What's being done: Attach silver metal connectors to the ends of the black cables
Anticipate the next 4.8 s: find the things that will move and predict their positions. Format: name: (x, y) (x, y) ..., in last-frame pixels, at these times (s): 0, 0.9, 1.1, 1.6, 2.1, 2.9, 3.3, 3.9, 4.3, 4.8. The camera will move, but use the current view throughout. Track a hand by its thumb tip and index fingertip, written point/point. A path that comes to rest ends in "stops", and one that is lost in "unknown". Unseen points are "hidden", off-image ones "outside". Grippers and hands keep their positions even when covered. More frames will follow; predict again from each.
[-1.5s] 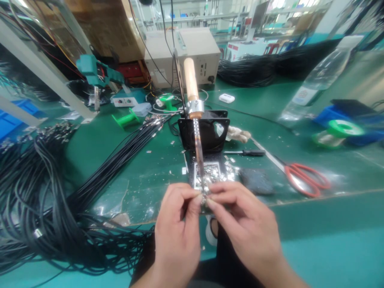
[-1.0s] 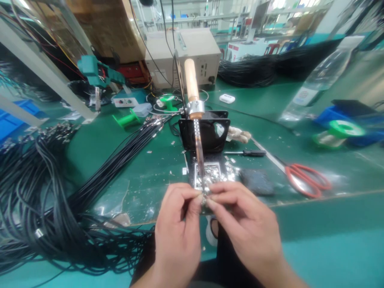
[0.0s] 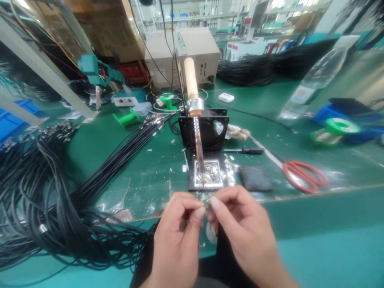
orange-handled scissors: (299, 174) (299, 174) (299, 174) (299, 174) (299, 174) (299, 174) (299, 174) (295, 172) (345, 178) (234, 280)
black cable: (202, 206) (196, 219) (193, 225) (191, 241) (189, 247) (194, 248) (195, 247) (198, 257) (197, 260) (199, 264)
silver metal connector: (207, 205) (202, 218) (199, 225) (196, 241) (194, 247) (198, 248) (202, 244) (206, 256) (204, 259) (207, 264)
left hand: (200, 207)/(205, 216) (196, 221)/(197, 215) (192, 227)/(195, 220) (192, 240)/(193, 242) (189, 245)/(191, 233) (195, 247)/(196, 251) (193, 247)/(198, 256) (199, 260)/(200, 270) (194, 260)/(199, 275) (196, 259)/(203, 269)
right hand: (211, 198)/(216, 209) (203, 212)/(212, 227) (200, 218)/(210, 236) (198, 238)/(211, 255) (197, 248)/(208, 267) (202, 251)/(206, 269) (251, 235)/(254, 243) (304, 176)/(300, 170) (334, 174)/(317, 177) (207, 278)/(202, 263)

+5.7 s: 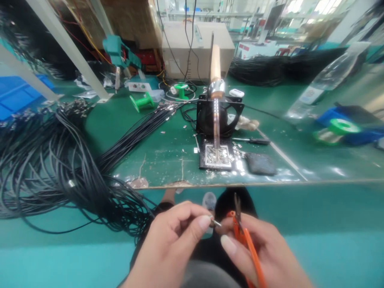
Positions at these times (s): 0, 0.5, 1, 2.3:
orange-handled scissors: (247, 244) (235, 256) (235, 262) (229, 258)
silver metal connector: (218, 224) (215, 222) (214, 223) (211, 217)
right hand: (217, 239)/(214, 243) (209, 256)/(215, 274) (209, 260)/(218, 279) (207, 247)/(219, 279)

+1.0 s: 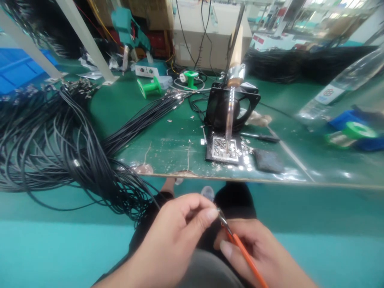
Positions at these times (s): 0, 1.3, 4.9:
orange-handled scissors: (243, 251) (235, 247) hidden
black cable: (217, 210) (213, 207) (210, 206)
silver metal connector: (220, 213) (216, 207) (213, 206)
left hand: (218, 207)/(217, 226) (215, 204)/(216, 219) (205, 207)/(209, 217)
right hand: (213, 247)/(219, 265) (211, 235)/(219, 265) unknown

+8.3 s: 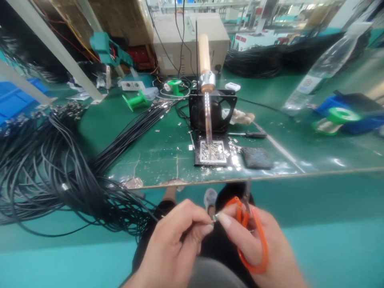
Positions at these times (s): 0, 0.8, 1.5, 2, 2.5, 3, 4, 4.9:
orange-handled scissors: (250, 230) (251, 224) (243, 202) (236, 177) (235, 169) (234, 168) stops
black cable: (212, 221) (212, 208) (211, 193) (208, 170) (207, 162) stops
silver metal connector: (216, 217) (217, 207) (214, 190) (213, 169) (211, 161) (211, 159) stops
left hand: (205, 221)/(209, 235) (208, 212)/(213, 216) (211, 192)/(211, 201) (210, 167)/(208, 178) (208, 159)/(205, 169) (208, 155)/(204, 166) stops
right hand: (218, 213)/(224, 234) (222, 205)/(222, 220) (218, 188)/(216, 201) (217, 164)/(218, 179) (215, 157)/(216, 171) stops

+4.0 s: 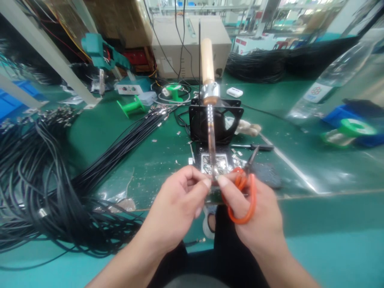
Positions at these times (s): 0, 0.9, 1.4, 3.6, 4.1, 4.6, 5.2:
orange-handled scissors: (243, 192) (243, 193) (246, 193) hidden outside outside outside
black cable: (210, 182) (210, 182) (210, 182) (201, 226) (191, 233) (198, 233) (198, 233)
silver metal connector: (215, 180) (215, 180) (216, 182) (205, 225) (195, 232) (202, 232) (202, 232)
left hand: (212, 177)/(208, 189) (211, 178)/(207, 190) (212, 178)/(208, 190) (202, 224)/(204, 231) (192, 231)/(195, 242) (198, 234)/(201, 243) (197, 234)/(200, 243)

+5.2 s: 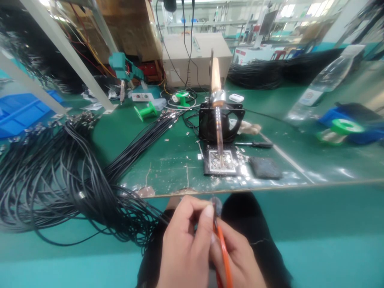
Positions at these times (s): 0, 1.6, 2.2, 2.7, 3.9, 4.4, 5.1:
orange-handled scissors: (223, 248) hidden (319, 158) stops
black cable: (211, 208) (215, 211) (217, 213) (218, 217) (234, 216) (224, 201) (216, 220)
silver metal connector: (214, 207) (219, 210) (221, 212) (222, 215) (239, 177) hidden hidden
left hand: (211, 207)/(213, 217) (213, 209)/(216, 210) (218, 212)/(218, 216) (219, 212)/(221, 221) (236, 215)/(237, 226) (234, 203)/(231, 201) (240, 228)/(235, 237)

